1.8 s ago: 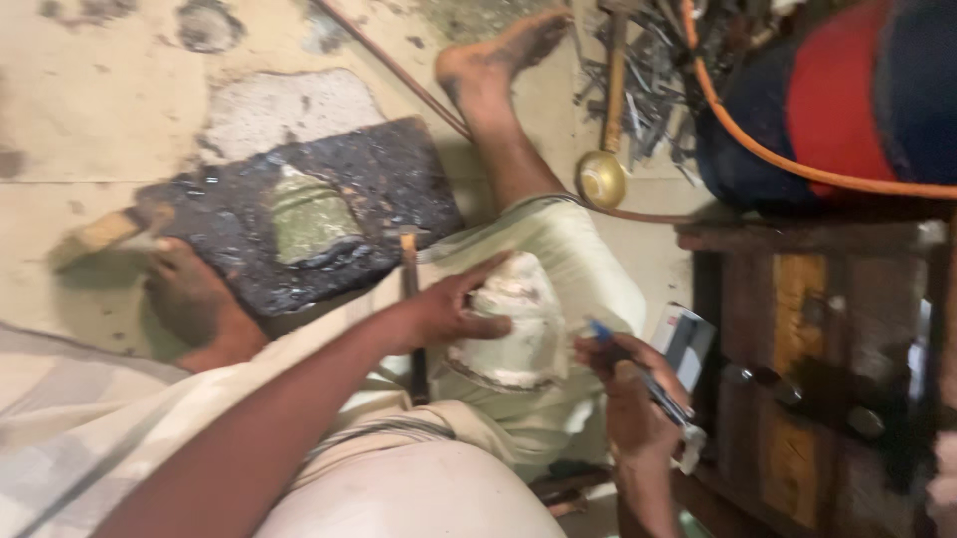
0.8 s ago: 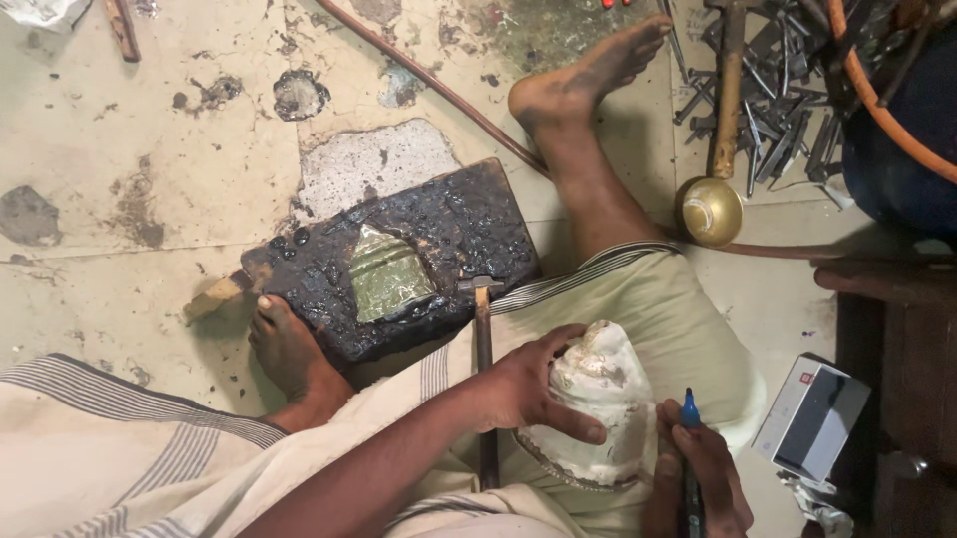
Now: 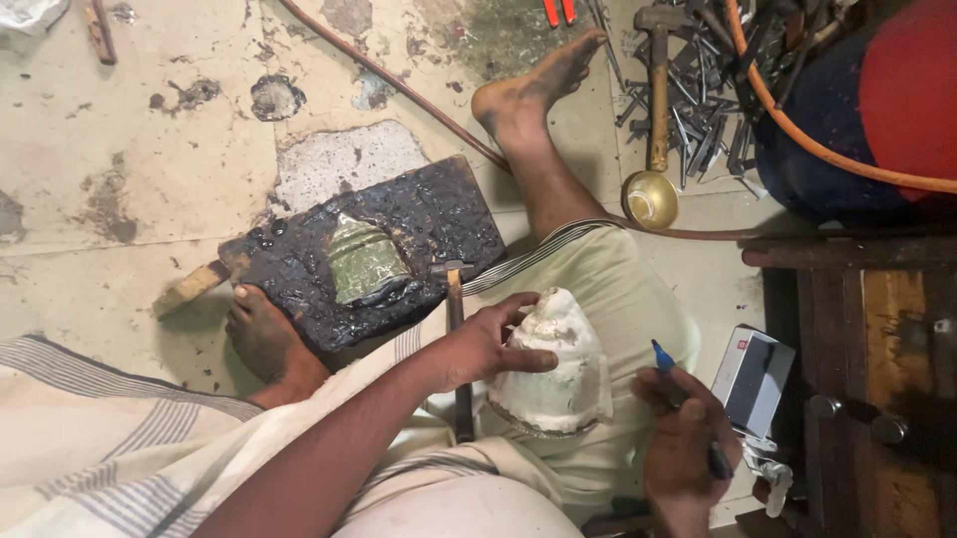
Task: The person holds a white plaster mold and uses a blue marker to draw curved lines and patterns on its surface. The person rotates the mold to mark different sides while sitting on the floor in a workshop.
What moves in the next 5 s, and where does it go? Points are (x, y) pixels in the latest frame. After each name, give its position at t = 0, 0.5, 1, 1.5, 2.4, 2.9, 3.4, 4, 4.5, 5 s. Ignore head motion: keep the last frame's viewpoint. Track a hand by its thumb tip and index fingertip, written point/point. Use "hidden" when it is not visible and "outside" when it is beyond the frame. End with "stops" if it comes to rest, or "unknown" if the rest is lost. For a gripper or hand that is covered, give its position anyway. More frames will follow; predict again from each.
white bell-shaped plaster mold: (552, 365) (550, 356) (574, 369) (582, 362) (579, 368) stops
blue-tipped marker pen: (691, 408) (680, 416) (673, 406) (715, 446) (672, 443) (670, 442) (645, 456) (641, 458) (640, 470) (652, 448)
left hand: (555, 366)/(546, 300) (547, 352)/(537, 293) (556, 322)/(554, 315) (576, 331)/(559, 301) (585, 337)/(564, 299) stops
right hand: (701, 405)/(680, 373) (671, 407)/(666, 374) (672, 398)/(667, 363) (685, 421)/(671, 388) (642, 419)/(648, 393) (640, 420)/(646, 399) (620, 437)/(631, 413) (610, 439)/(624, 415) (609, 452)/(615, 430) (622, 426)/(631, 402)

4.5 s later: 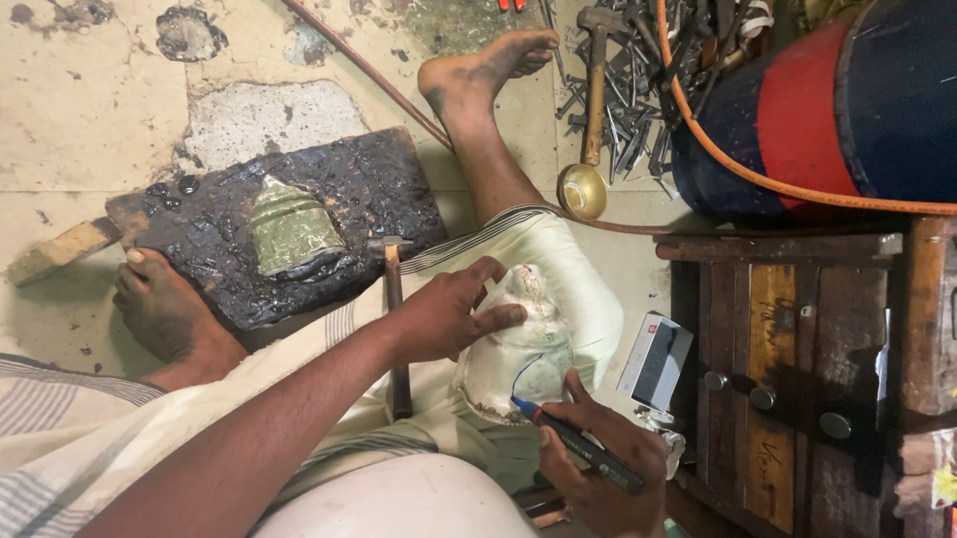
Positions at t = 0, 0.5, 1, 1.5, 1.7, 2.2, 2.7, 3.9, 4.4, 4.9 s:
blue-tipped marker pen: (577, 444) (589, 422) (620, 407) (613, 400) (625, 402) (635, 403) (633, 406) (631, 412) (621, 398) (603, 389)
right hand: (548, 428)/(554, 406) (562, 402)/(570, 378) (593, 388)/(596, 367) (582, 386)/(587, 363) (591, 387)/(595, 370) (604, 392)/(605, 375) (602, 398)/(601, 386) (600, 405)/(598, 394) (591, 390)/(591, 376) (576, 388)/(579, 367)

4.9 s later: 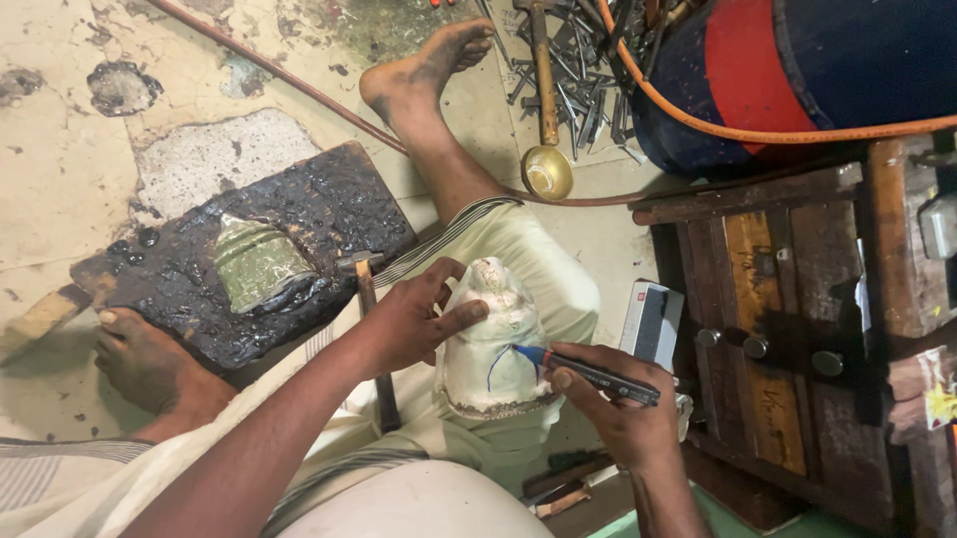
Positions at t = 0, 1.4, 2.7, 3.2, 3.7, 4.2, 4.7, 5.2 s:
white bell-shaped plaster mold: (493, 341) (416, 371) (297, 390) (291, 398) (289, 397) (293, 393) (297, 378) (292, 379)
blue-tipped marker pen: (586, 374) (529, 289) (455, 454) (455, 446) (458, 441) (464, 446) (440, 459) (430, 445)
left hand: (484, 311)/(466, 280) (345, 280)/(391, 266) (197, 312)/(244, 303) (202, 317)/(247, 321) (197, 317)/(244, 311) (194, 317)/(237, 309) (185, 313)/(217, 300) (179, 317)/(213, 303)
right hand: (559, 376)/(560, 356) (493, 284)/(492, 247) (401, 448)/(377, 415) (404, 449)/(370, 425) (403, 441)/(373, 424) (411, 467)/(391, 439) (383, 453)/(375, 416) (372, 437)/(375, 400)

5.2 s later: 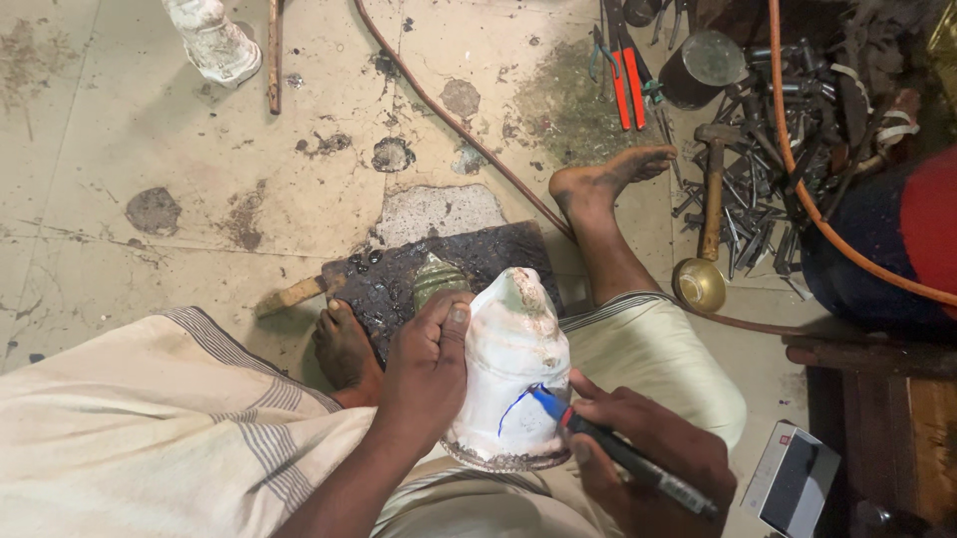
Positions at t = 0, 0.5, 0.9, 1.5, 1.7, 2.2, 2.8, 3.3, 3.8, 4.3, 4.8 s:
white bell-shaped plaster mold: (513, 372) (511, 373) (514, 375) (515, 378) (519, 378) (517, 381) (522, 383) (534, 405) (531, 399) (538, 342) (502, 343)
blue-tipped marker pen: (622, 451) (617, 459) (634, 452) (648, 449) (651, 446) (645, 449) (695, 387) (621, 376) (618, 366) (618, 330) (751, 389)
left hand: (463, 304)/(474, 303) (461, 304)/(477, 303) (462, 306)/(479, 304) (468, 307)/(486, 314) (470, 310)/(488, 313) (468, 312)/(484, 314) (468, 312)/(496, 319) (485, 327)/(515, 339) (472, 328)/(506, 337) (472, 313)/(490, 285) (425, 306)/(498, 296)
right hand: (573, 431)/(586, 402) (574, 435)/(578, 411) (591, 435)/(596, 403) (606, 431)/(605, 397) (606, 434)/(606, 401) (603, 442)/(602, 403) (671, 378)/(670, 340) (591, 354)/(579, 328) (586, 346)/(573, 330) (592, 330)/(587, 294) (709, 379)/(699, 362)

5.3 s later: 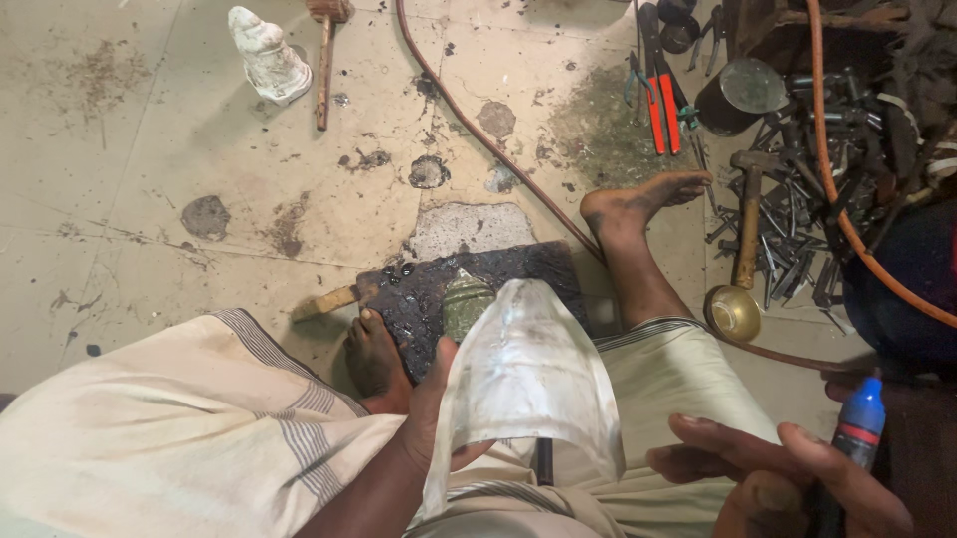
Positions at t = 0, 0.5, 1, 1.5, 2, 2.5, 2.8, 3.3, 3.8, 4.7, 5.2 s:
white bell-shaped plaster mold: (526, 381) (533, 358) (571, 359) (566, 355) (563, 364) (562, 371) (574, 374) (589, 390) (591, 389) (641, 450) (588, 413)
blue-tipped marker pen: (849, 456) (727, 401) (675, 379) (656, 368) (652, 373) (669, 381) (691, 374) (692, 375) (688, 394) (669, 425) (662, 437)
left hand: (434, 338)/(530, 333) (481, 342)/(500, 296) (516, 328)/(512, 288) (521, 321)/(540, 303) (478, 296)/(537, 305) (511, 322)/(537, 307) (513, 323)/(543, 304) (533, 344)/(558, 332) (534, 340)/(557, 336) (585, 424)/(598, 403) (554, 378)/(540, 327)
right hand: (783, 481)/(776, 412) (631, 475)/(674, 373) (646, 369)/(641, 335) (628, 358)/(623, 329) (626, 362)/(622, 332) (638, 369)/(635, 339) (659, 372)/(657, 340) (666, 369)/(661, 340) (657, 373)/(646, 352) (684, 459)/(677, 425) (629, 428)/(630, 402)

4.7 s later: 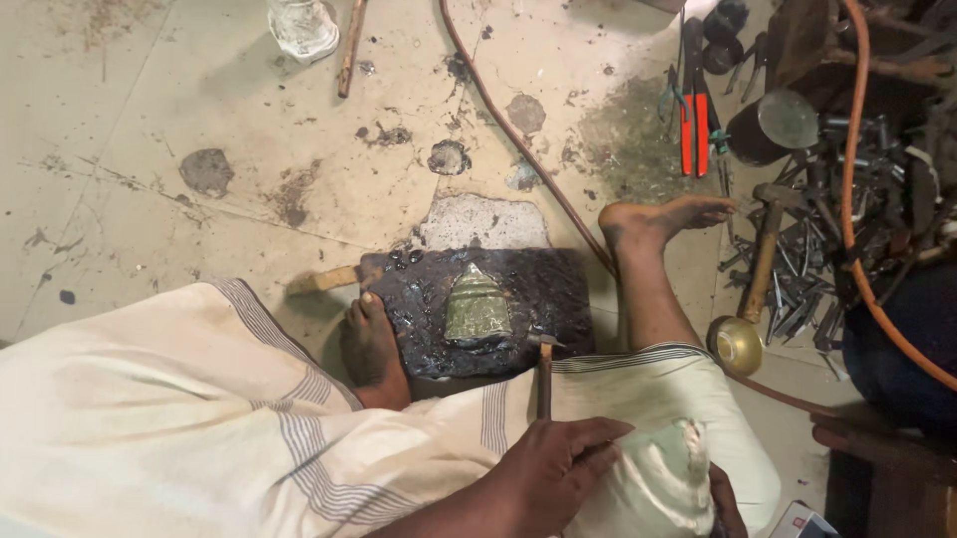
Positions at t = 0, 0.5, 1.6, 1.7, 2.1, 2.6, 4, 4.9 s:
white bell-shaped plaster mold: (653, 481) (600, 436) (587, 425) (590, 424) (607, 430) (592, 436) (548, 454) (544, 454)
blue-tipped marker pen: (681, 457) (667, 465) (665, 453) (669, 450) (699, 434) (751, 427) (649, 438) (653, 453)
left hand: (610, 458)/(622, 434) (580, 404)/(567, 346) (574, 397)/(554, 350) (579, 394)/(564, 348) (579, 393)/(600, 365) (574, 404)/(593, 377) (527, 426)/(577, 404) (534, 414)/(572, 400)
right hand: (689, 490)/(684, 454) (635, 451)/(637, 425) (638, 434)/(634, 416) (639, 429)/(637, 409) (669, 419)/(662, 395) (755, 426)/(739, 377) (611, 438)/(618, 407) (612, 450)/(610, 432)

